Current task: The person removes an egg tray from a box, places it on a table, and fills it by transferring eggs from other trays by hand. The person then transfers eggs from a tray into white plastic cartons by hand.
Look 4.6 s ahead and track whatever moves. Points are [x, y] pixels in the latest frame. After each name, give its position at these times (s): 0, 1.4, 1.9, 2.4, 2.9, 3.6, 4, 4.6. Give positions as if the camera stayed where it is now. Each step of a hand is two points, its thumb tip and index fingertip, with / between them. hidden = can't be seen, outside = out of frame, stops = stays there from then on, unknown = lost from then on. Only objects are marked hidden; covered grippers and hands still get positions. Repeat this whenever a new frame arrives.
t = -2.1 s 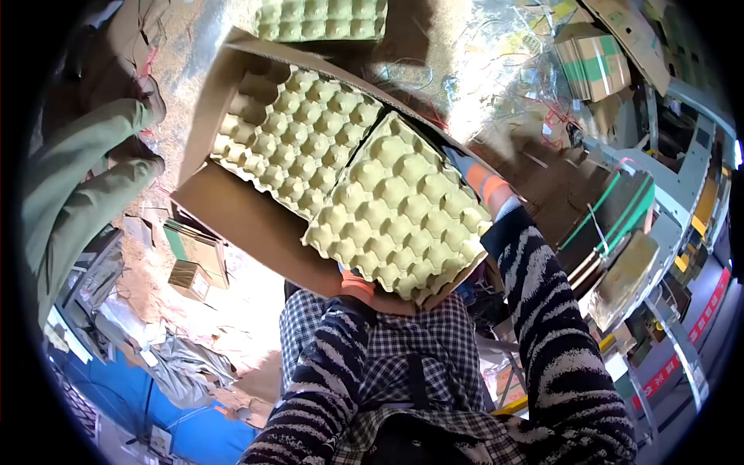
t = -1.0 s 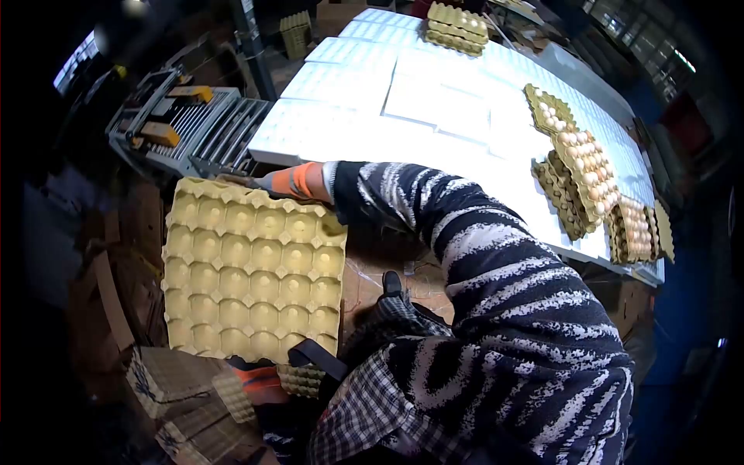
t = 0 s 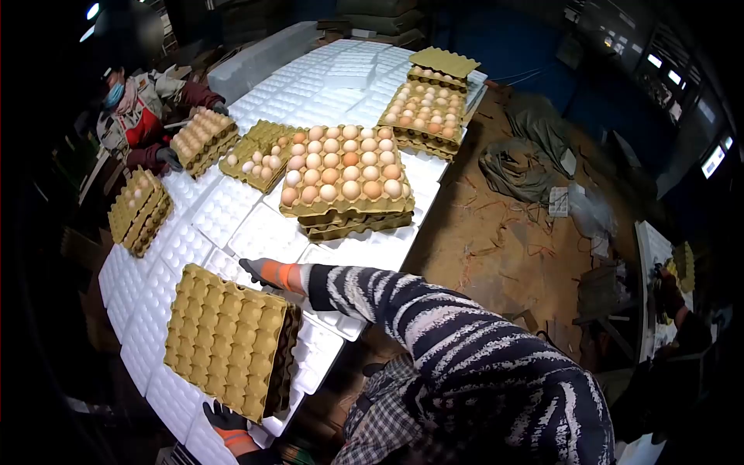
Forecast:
empty yellow egg tray: [226, 341] [438, 6] [443, 64] [442, 49] [359, 36] [355, 94] [340, 90] [349, 101]
empty yellow egg tray: [444, 62] [444, 62] [430, 58] [413, 55] [392, 51] [370, 82] [381, 89] hidden
left hand: [213, 399]/[202, 393] [457, 28]/[463, 17] [474, 70]/[471, 67] [466, 55]/[466, 49] [395, 44]/[393, 34] [383, 94]/[380, 88] [378, 97]/[375, 90] [417, 99]/[409, 100]
right hand: [247, 261]/[244, 267] [520, 210]/[517, 209] [552, 202]/[549, 202] [523, 117]/[519, 117] [504, 123]/[500, 126] [499, 119]/[498, 122] [504, 116]/[503, 120] [488, 129]/[484, 132]

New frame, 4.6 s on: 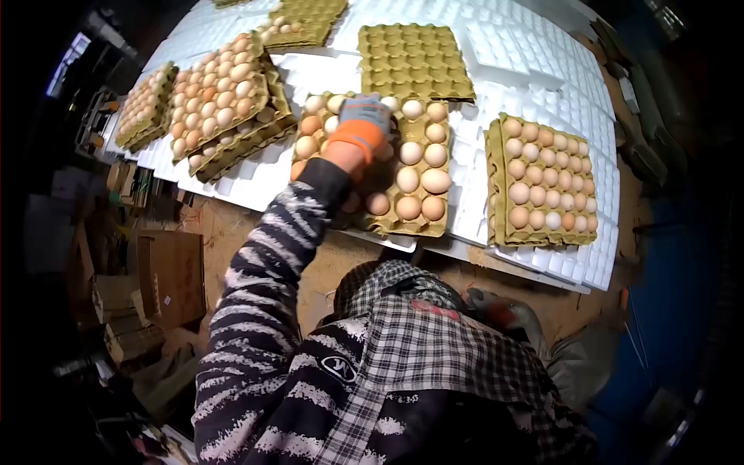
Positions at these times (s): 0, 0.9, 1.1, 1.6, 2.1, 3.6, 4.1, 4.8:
brown egg: hidden [354, 102] [193, 214] [181, 261] [121, 205] [129, 96] hidden hidden
pale brown egg: hidden hidden hidden hidden hidden hidden [119, 108] [245, 206]
left hand: [386, 131]/[383, 118] [351, 114]/[354, 96] [198, 225]/[189, 197] [177, 286]/[163, 276] [188, 300]/[190, 298] [207, 325]/[210, 323] [208, 324]/[212, 323] [228, 329]/[237, 331]
right hand: [469, 303]/[467, 297] [378, 303]/[378, 293] [263, 256]/[261, 244] [182, 262]/[180, 259] [118, 205]/[118, 205] [130, 100]/[131, 90] [121, 119]/[118, 110] [239, 206]/[242, 204]

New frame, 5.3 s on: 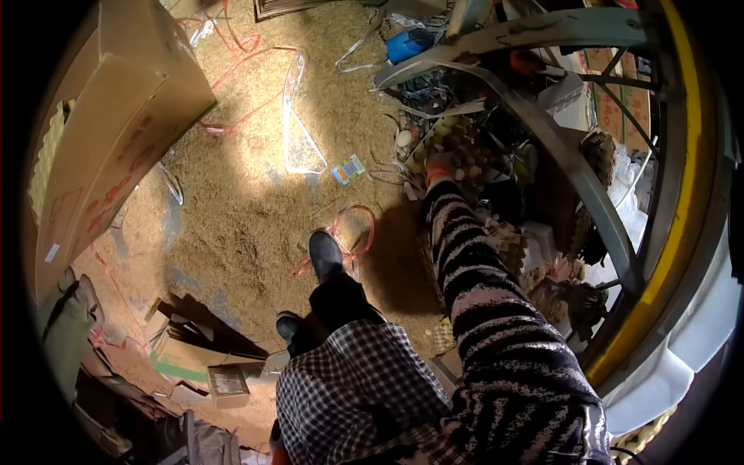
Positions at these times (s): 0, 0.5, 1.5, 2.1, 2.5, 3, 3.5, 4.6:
handful of brown eggs: hidden hidden hidden [557, 458] [568, 449] [563, 454] [527, 464] hidden
handful of brown eggs: hidden hidden hidden [552, 454] [562, 450] outside [509, 457] hidden
left hand: [285, 431]/[287, 425] [246, 439]/[234, 422] outside [551, 460]/[562, 456] [562, 452]/[570, 448] [556, 456]/[566, 452] outside/[528, 464] [537, 461]/[544, 457]
right hand: [431, 162]/[436, 158] [380, 337]/[385, 323] outside [549, 456]/[555, 452] [559, 453]/[564, 448] outside/[534, 464] [507, 459]/[512, 455] [536, 462]/[545, 458]

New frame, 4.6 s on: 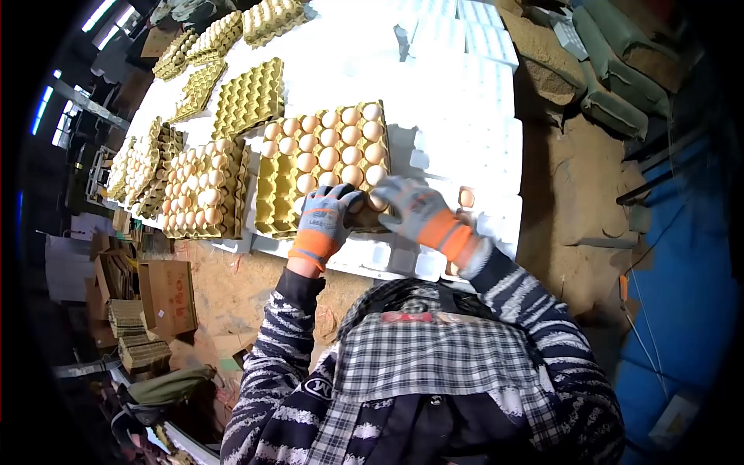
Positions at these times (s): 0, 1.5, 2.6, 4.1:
handful of brown eggs: [349, 203] [485, 218] hidden hidden
handful of brown eggs: [379, 198] [512, 231] hidden hidden
left hand: [352, 219]/[358, 192] [478, 236]/[490, 213] [436, 251]/[447, 235] [295, 182]/[298, 153]
right hand: [387, 219]/[385, 187] [510, 238]/[516, 221] [446, 195]/[441, 164] [470, 158]/[457, 156]

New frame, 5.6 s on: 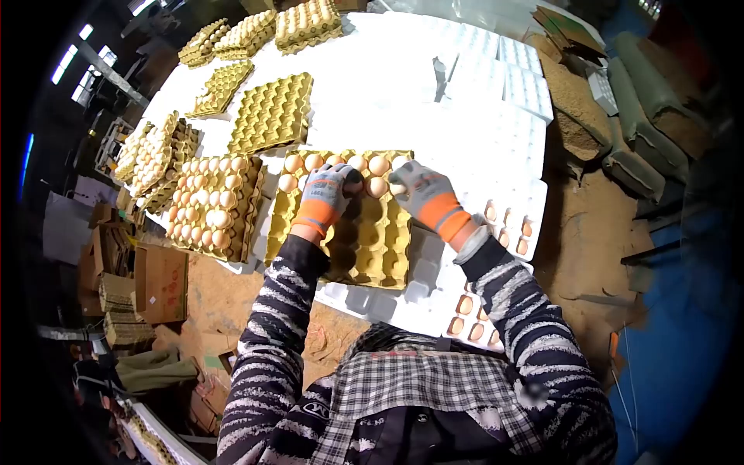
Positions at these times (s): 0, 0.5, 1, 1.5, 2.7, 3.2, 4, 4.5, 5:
handful of brown eggs: [349, 184] [360, 168] [348, 154] [508, 190] hidden hidden hidden hidden hidden
handful of brown eggs: [396, 184] [413, 151] [431, 168] [527, 203] hidden hidden hidden hidden hidden
handful of brown eggs: hidden hidden hidden hidden [286, 166] [295, 162] [275, 160] [320, 147] [513, 139]
handful of brown eggs: hidden hidden hidden hidden [323, 167] [334, 159] [308, 154] [522, 163] [510, 158]
left hand: [348, 186]/[350, 176] [353, 180]/[355, 157] [354, 167]/[355, 143] [504, 191]/[514, 182] [283, 199]/[283, 174] [309, 176]/[311, 163] [283, 165]/[284, 152] [310, 160]/[315, 137] [499, 148]/[508, 133]
right hand: [399, 195]/[397, 174] [403, 166]/[403, 138] [430, 182]/[442, 160] [524, 203]/[525, 190] [323, 200]/[318, 180] [328, 169]/[333, 149] [311, 166]/[317, 150] [519, 171]/[527, 156] [514, 159]/[511, 148]

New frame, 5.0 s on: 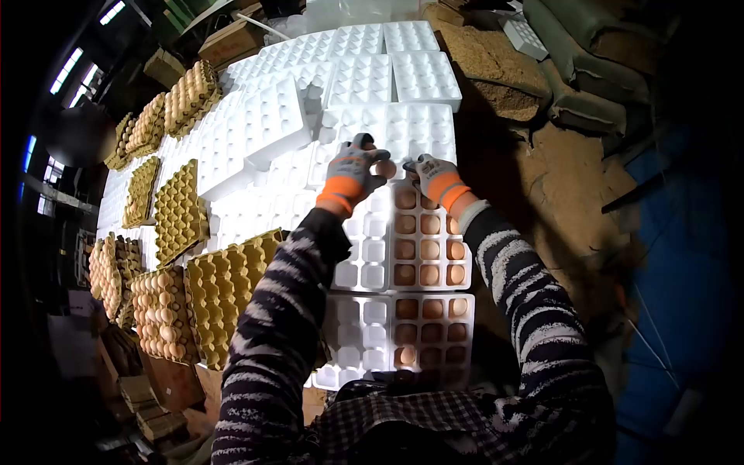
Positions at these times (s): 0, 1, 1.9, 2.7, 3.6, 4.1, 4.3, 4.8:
yellow pulp egg tray: [232, 296] [232, 296] [142, 227] [154, 223] [168, 222] stops
handful of brown eggs: hidden hidden [230, 364] [230, 364] [230, 364] [210, 364] [224, 346] [219, 326]
handful of brown eggs: hidden hidden hidden hidden hidden [228, 363] [233, 348] [227, 319]
left hand: [379, 180]/[384, 157] [434, 241]/[429, 205] [157, 382]/[129, 373] [208, 406]/[190, 394] [218, 397]/[198, 382] [214, 374]/[204, 355] [223, 359]/[215, 340] [218, 339]/[213, 321]
right hand: [416, 174]/[410, 161] [437, 155]/[445, 134] [164, 254]/[169, 223] [175, 243]/[163, 233] [187, 353]/[172, 333] [225, 374]/[222, 352] [236, 360]/[231, 341] [229, 330]/[228, 312]

